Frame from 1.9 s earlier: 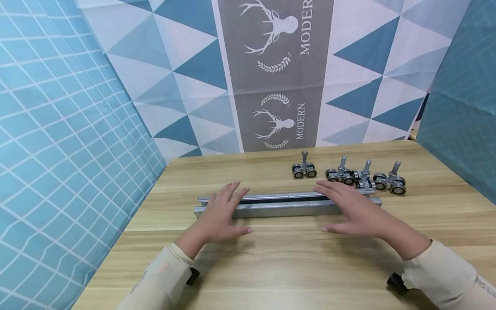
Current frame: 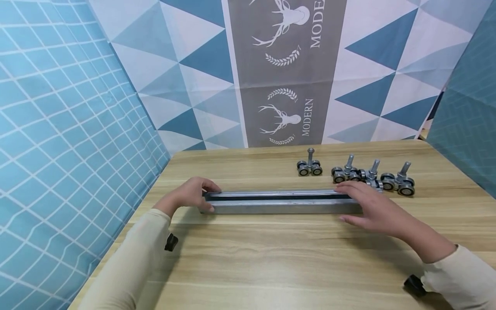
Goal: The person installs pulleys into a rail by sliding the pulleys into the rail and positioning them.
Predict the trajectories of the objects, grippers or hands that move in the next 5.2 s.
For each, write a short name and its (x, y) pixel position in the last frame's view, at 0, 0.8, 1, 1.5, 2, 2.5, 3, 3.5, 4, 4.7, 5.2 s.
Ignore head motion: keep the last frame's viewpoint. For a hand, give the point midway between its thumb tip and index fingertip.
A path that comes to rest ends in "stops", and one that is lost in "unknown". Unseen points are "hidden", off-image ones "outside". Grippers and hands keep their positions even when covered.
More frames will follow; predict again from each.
four-wheeled metal pulley with bolt: (398, 182) (398, 182) (398, 182) (398, 182) (398, 182) (398, 182) (398, 182) (399, 181) (400, 182) (404, 185) (404, 190)
right hand: (335, 205) (346, 199) (350, 196) (366, 186) (386, 176) (404, 170) (403, 164) (402, 165) (405, 166) (411, 168) (413, 172)

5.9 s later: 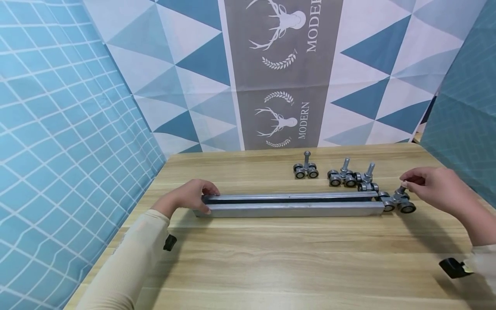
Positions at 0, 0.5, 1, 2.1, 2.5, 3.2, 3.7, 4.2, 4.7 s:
four-wheeled metal pulley with bolt: (398, 201) (393, 201) (386, 200) (376, 198) (368, 197) (353, 197) (343, 196) (335, 197) (329, 197)
right hand: (403, 183) (394, 185) (386, 186) (374, 190) (367, 189) (351, 189) (342, 190) (333, 190) (326, 191)

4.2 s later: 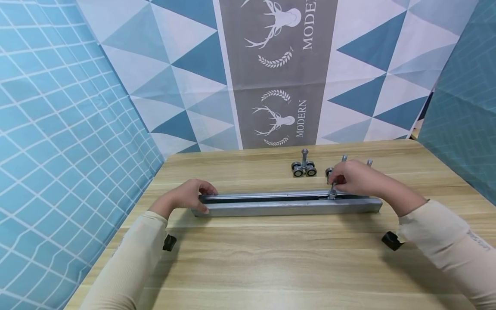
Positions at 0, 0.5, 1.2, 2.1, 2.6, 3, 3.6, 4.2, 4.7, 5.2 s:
four-wheeled metal pulley with bolt: (332, 195) (326, 195) (317, 196) (307, 196) (303, 197) (299, 197) (290, 197) (283, 197) (276, 198) (271, 198)
right hand: (330, 188) (323, 188) (313, 189) (303, 190) (298, 190) (295, 190) (286, 190) (279, 189) (271, 190) (265, 190)

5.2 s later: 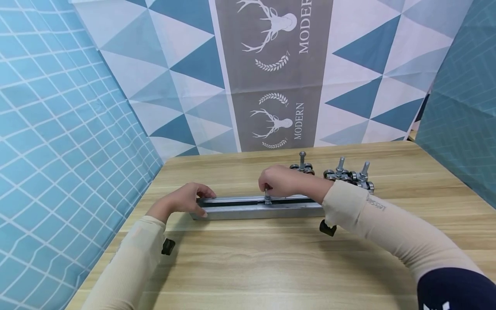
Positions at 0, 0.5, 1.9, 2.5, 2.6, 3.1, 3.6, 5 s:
four-wheeled metal pulley with bolt: (268, 200) (259, 200) (233, 201) (229, 202) (229, 201) (219, 200) (211, 200) (203, 199)
left hand: (206, 208) (205, 208) (204, 208) (195, 208) (194, 208) (189, 209) (187, 207) (182, 203)
right hand: (263, 193) (255, 193) (230, 193) (225, 192) (225, 192) (217, 190) (209, 193) (204, 196)

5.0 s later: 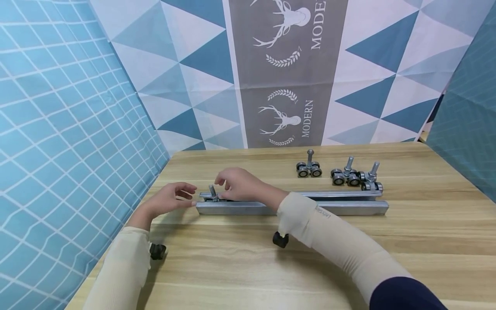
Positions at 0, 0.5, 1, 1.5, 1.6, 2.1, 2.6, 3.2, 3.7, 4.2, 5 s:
left hand: (190, 198) (192, 194) (199, 195) (213, 198) (217, 198) (236, 204) (244, 207) (246, 204) (244, 202) stops
right hand: (212, 191) (244, 199) (272, 197) (294, 197) (300, 198) (317, 196) (337, 188) (362, 173) (379, 164) (374, 165) (373, 165)

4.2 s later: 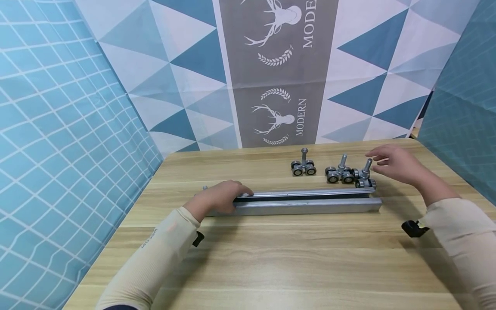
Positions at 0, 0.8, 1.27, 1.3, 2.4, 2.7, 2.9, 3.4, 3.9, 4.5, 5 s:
four-wheeled metal pulley with bolt: (365, 177) (368, 176) (376, 174) (377, 174) (399, 198) (398, 200) (397, 199) (398, 201) (389, 200) (383, 200) (379, 200)
right hand: (368, 162) (366, 162) (379, 160) (380, 160) (400, 178) (398, 181) (397, 181) (392, 184) (384, 183) (378, 184) (374, 185)

